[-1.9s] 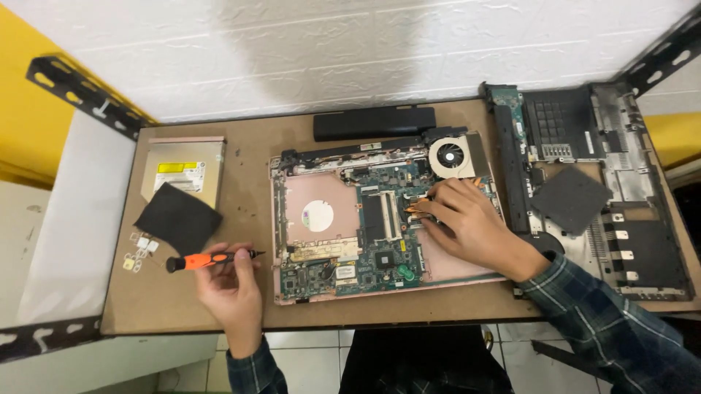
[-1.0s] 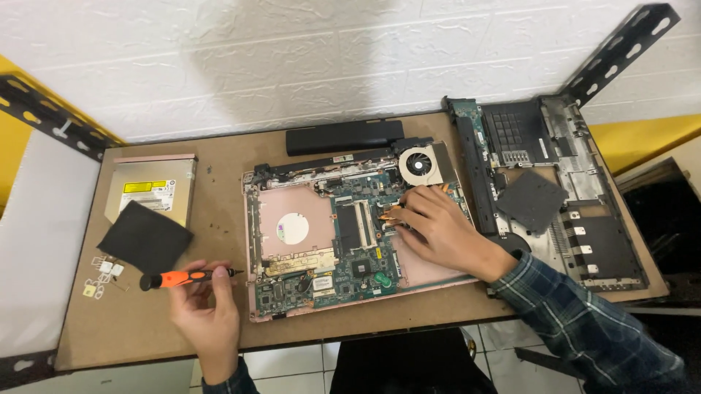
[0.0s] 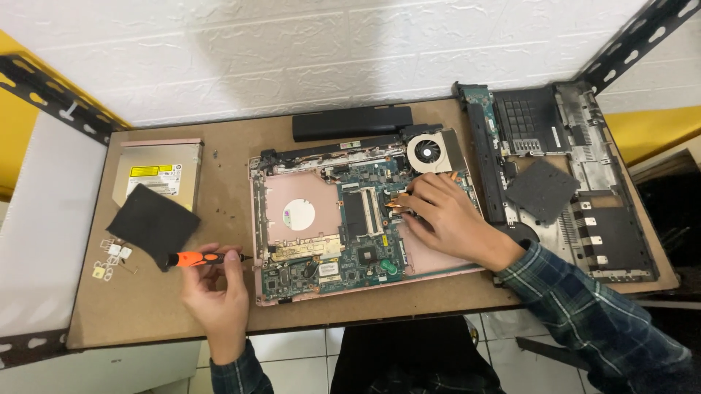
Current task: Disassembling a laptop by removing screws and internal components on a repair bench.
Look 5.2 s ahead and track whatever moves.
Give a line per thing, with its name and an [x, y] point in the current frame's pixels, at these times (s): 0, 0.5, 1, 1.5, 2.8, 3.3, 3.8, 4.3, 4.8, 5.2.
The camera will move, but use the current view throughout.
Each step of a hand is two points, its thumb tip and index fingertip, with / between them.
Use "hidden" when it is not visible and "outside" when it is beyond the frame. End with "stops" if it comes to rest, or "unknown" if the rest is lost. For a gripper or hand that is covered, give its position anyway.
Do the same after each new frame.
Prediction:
orange and black screwdriver: [204, 258] [204, 257] [199, 257] [175, 217] [205, 250] stops
left hand: [229, 254]/[218, 248] [231, 253]/[219, 248] [229, 253]/[219, 248] [194, 240]/[189, 223] [222, 216]/[221, 218] [220, 214]/[220, 212] [249, 220]/[252, 216] [393, 258]/[398, 256] [403, 247]/[409, 244] [403, 246]/[407, 247]
right hand: [402, 213]/[398, 203] [403, 213]/[399, 202] [401, 215]/[400, 204] [401, 215]/[395, 199] [403, 214]/[399, 206] [404, 215]/[398, 206] [403, 214]/[397, 204] [401, 260]/[404, 247] [409, 247]/[410, 242] [409, 247]/[414, 243]

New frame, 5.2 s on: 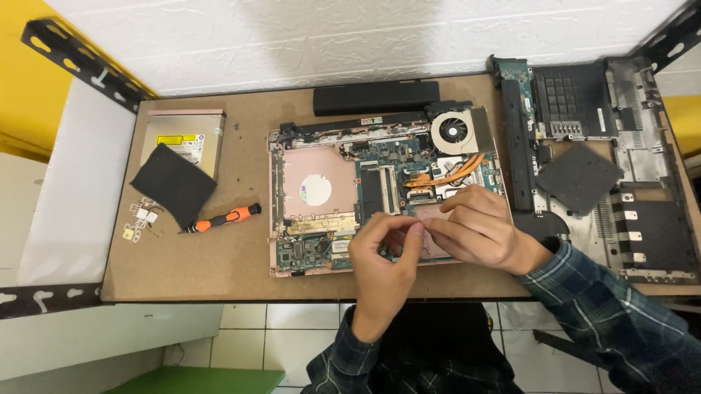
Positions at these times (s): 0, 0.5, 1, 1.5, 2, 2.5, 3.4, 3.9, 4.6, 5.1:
left hand: [419, 225]/[424, 227] [421, 224]/[421, 223] [290, 214]/[292, 213] [290, 219]/[293, 219] [304, 222]/[309, 222] [299, 221]/[301, 223] [248, 234]/[251, 235] [270, 234]/[272, 232] stops
right hand: [425, 227]/[431, 223] [430, 224]/[431, 225] [497, 162]/[488, 161] [444, 282]/[439, 256] [437, 277]/[423, 251] [472, 273]/[463, 256] [500, 244]/[519, 219] [498, 244]/[516, 223] stops

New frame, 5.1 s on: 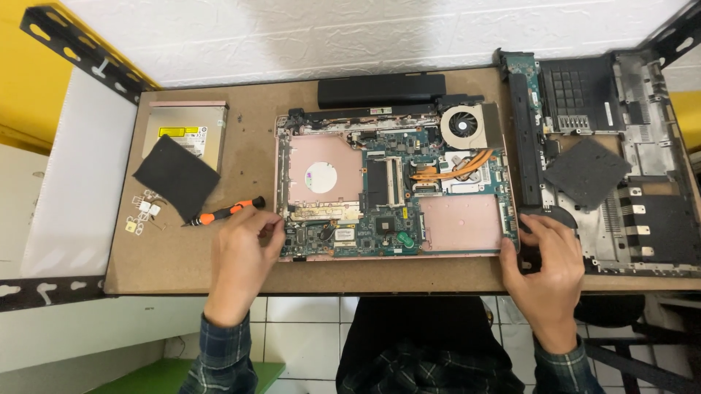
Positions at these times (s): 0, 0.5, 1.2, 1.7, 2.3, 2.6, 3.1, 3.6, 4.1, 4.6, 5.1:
left hand: [278, 226]/[280, 228] [277, 225]/[279, 223] [264, 223]/[267, 223] [265, 223]/[265, 223] [268, 224]/[269, 222] [274, 225]/[277, 222] stops
right hand: [506, 237]/[523, 220] [507, 237]/[523, 221] [402, 251]/[389, 230] [306, 233]/[285, 224] [304, 232]/[287, 222] [304, 234]/[290, 223] [305, 234]/[291, 224] [304, 237]/[293, 225] [305, 235]/[291, 225] [312, 227]/[304, 227] [316, 224]/[301, 224]

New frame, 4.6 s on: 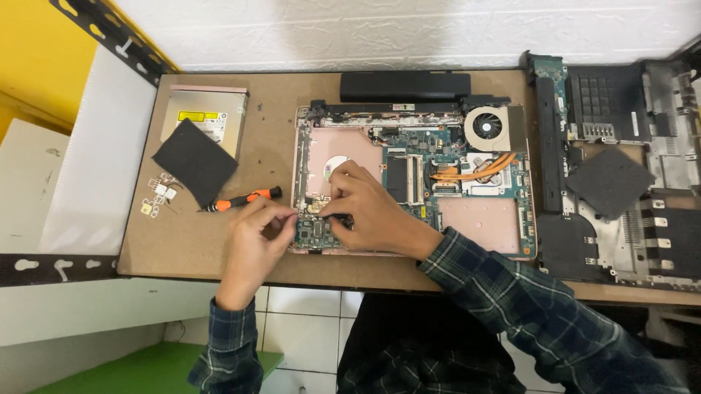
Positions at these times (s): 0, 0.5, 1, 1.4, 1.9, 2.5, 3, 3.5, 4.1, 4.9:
right hand: [331, 220]/[323, 219] [336, 217]/[320, 215] [331, 221]/[311, 214] stops

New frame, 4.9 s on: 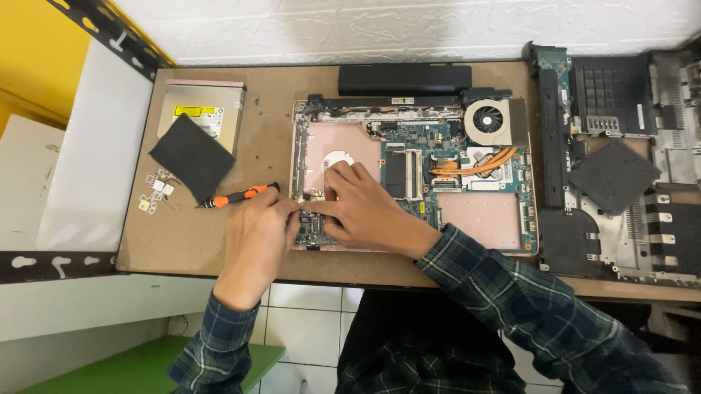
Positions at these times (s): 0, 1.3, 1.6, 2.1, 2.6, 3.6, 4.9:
orange and black screwdriver: [241, 196] [241, 196] [241, 196] [239, 197] [206, 187] [259, 198] [259, 202]
left hand: [290, 217]/[295, 215] [293, 217]/[299, 212] [290, 218]/[298, 210] [236, 214]/[237, 187] [224, 196]/[212, 179] [269, 207]/[261, 190] [287, 203]/[277, 190]

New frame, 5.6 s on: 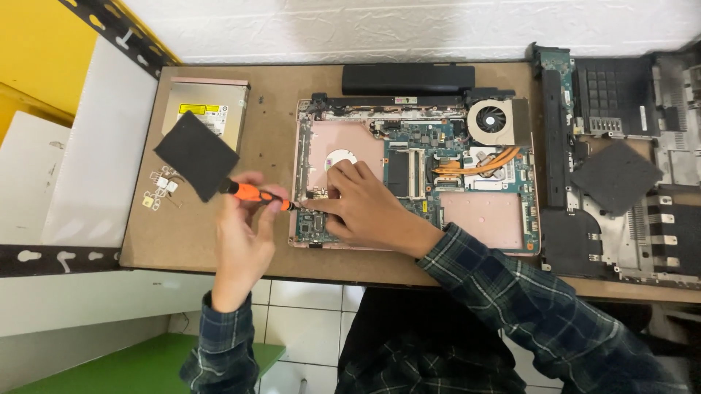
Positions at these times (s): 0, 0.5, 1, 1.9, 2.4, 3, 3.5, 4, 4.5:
orange and black screwdriver: [260, 196] [263, 191] [268, 192] [274, 186] [270, 193] [261, 198] [273, 196] [269, 204] [261, 193]
left hand: [282, 202]/[263, 176] [280, 201]/[270, 181] [290, 201]/[279, 182] [290, 197]/[287, 177] [304, 207]/[275, 179] [290, 204]/[279, 195] [287, 208]/[289, 197] [296, 213]/[290, 203] [280, 204]/[273, 189]

